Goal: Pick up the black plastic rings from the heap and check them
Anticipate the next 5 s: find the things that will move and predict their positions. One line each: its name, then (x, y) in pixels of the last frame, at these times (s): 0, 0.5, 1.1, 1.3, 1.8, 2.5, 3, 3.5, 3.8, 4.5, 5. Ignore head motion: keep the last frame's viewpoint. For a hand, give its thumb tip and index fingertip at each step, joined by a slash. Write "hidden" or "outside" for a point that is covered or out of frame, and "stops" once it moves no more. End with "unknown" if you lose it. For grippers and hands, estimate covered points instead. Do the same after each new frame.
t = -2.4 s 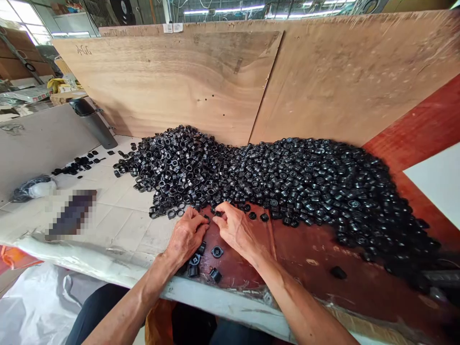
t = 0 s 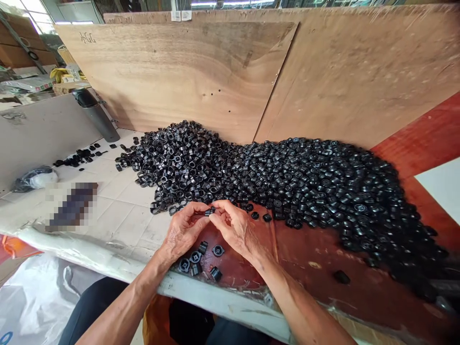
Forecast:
black plastic ring cap: (208, 212) (211, 222) (203, 247) stops
black plastic ring cap: hidden hidden hidden hidden (194, 212) (205, 211) stops
left hand: (210, 218)/(209, 212) (207, 224)/(212, 219) (204, 216)/(209, 209) (204, 216)/(209, 213) (195, 211)/(199, 212) (202, 218)/(204, 210) (204, 217)/(206, 210) (208, 217)/(206, 209) stops
right hand: (215, 213)/(213, 217) (211, 217)/(213, 224) (220, 217)/(211, 206) (216, 219)/(208, 210) (220, 221)/(218, 220) (215, 212)/(214, 206) (213, 217)/(207, 212) (212, 214)/(209, 209) (216, 210)/(213, 207) (213, 214)/(212, 203) (212, 212)/(212, 218)

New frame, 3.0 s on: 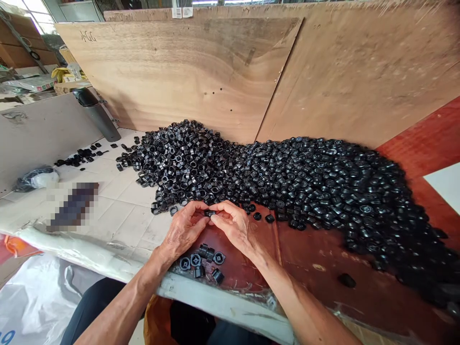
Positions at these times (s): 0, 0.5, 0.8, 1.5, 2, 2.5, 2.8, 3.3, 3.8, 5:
right hand: (214, 218)/(209, 212) (214, 214)/(210, 210) (217, 211)/(214, 208) (214, 215)/(213, 204) (214, 213)/(214, 219) (215, 213)/(210, 212) (217, 209)/(214, 203) (213, 211)/(218, 226) (213, 215)/(217, 222) (215, 214)/(215, 219)

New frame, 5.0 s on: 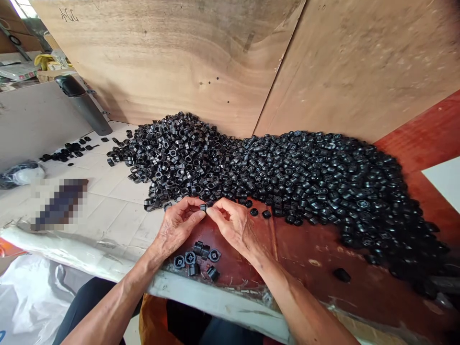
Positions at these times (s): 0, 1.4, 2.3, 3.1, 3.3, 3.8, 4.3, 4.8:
black plastic ring cap: (203, 207) (204, 208) (205, 208) (196, 206) (193, 208) (190, 236) (189, 235) hidden
left hand: (205, 212)/(204, 207) (206, 212)/(205, 207) (206, 213)/(205, 209) (200, 208)/(198, 207) (197, 210)/(198, 210) (191, 237)/(196, 233) (190, 232)/(194, 227) (197, 237)/(204, 231)
right hand: (210, 211)/(210, 216) (209, 211)/(207, 210) (210, 212)/(208, 213) (212, 204)/(217, 215) (216, 206)/(216, 212) (214, 215)/(213, 220) (207, 217)/(203, 222) (219, 232)/(215, 234)

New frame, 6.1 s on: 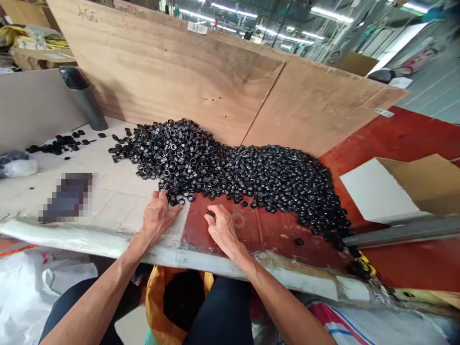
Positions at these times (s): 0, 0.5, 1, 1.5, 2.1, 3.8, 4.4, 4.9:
black plastic ring cap: hidden (187, 212) (212, 215) (198, 214) (201, 213) (201, 213) (197, 212) (197, 217)
left hand: (178, 205)/(168, 193) (194, 215)/(190, 209) (212, 217)/(215, 213) (205, 218)/(198, 212) (202, 217)/(200, 211) (202, 216)/(199, 210) (196, 216)/(195, 212) unknown
right hand: (210, 216)/(206, 209) (236, 208)/(234, 199) (221, 217)/(217, 213) (205, 213)/(202, 205) (207, 215)/(203, 213) (206, 211)/(205, 223) (201, 217)/(198, 218) (200, 219)/(200, 217)

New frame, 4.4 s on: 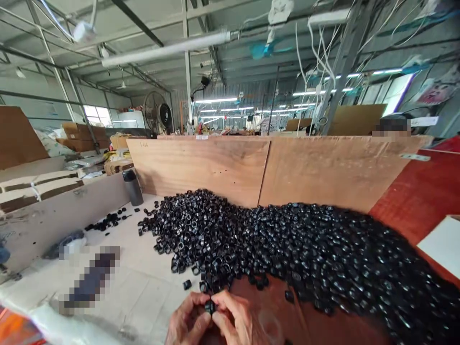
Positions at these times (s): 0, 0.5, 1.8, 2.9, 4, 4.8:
black plastic ring cap: (210, 307) (211, 316) outside stops
black plastic ring cap: hidden hidden (207, 316) (216, 309) (218, 315) (218, 306)
right hand: (217, 317)/(213, 317) (216, 319)/(216, 316) (245, 299)/(237, 290) (229, 310)/(226, 302) (224, 309)/(223, 321) (224, 313)/(232, 335)

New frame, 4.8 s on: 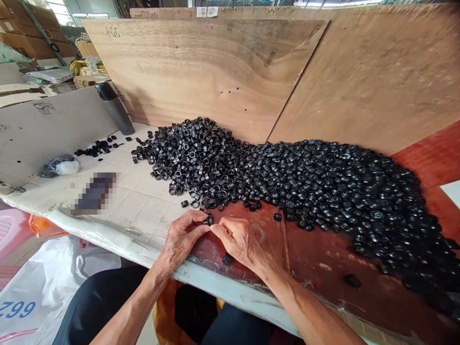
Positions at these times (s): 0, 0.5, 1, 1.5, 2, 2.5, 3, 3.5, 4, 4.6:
black plastic ring cap: (209, 219) (209, 222) (210, 224) (208, 222) (209, 219) (209, 219) (208, 227) (214, 236) (212, 233) (212, 237)
left hand: (209, 226)/(206, 222) (211, 229)/(209, 222) (210, 230)/(207, 224) (209, 227)/(204, 221) (210, 226)/(205, 218) (210, 228)/(207, 223) (209, 231)/(210, 225) (209, 235)/(211, 235) (211, 235)/(216, 232) (208, 239)/(217, 231)
right hand: (214, 224)/(220, 237) (216, 224)/(215, 231) (215, 224)/(213, 227) (215, 225)/(211, 222) (211, 224)/(213, 223) (211, 223)/(212, 224) (214, 222)/(218, 234) (215, 227)/(216, 235) (213, 231)/(216, 233) (217, 238)/(216, 238)

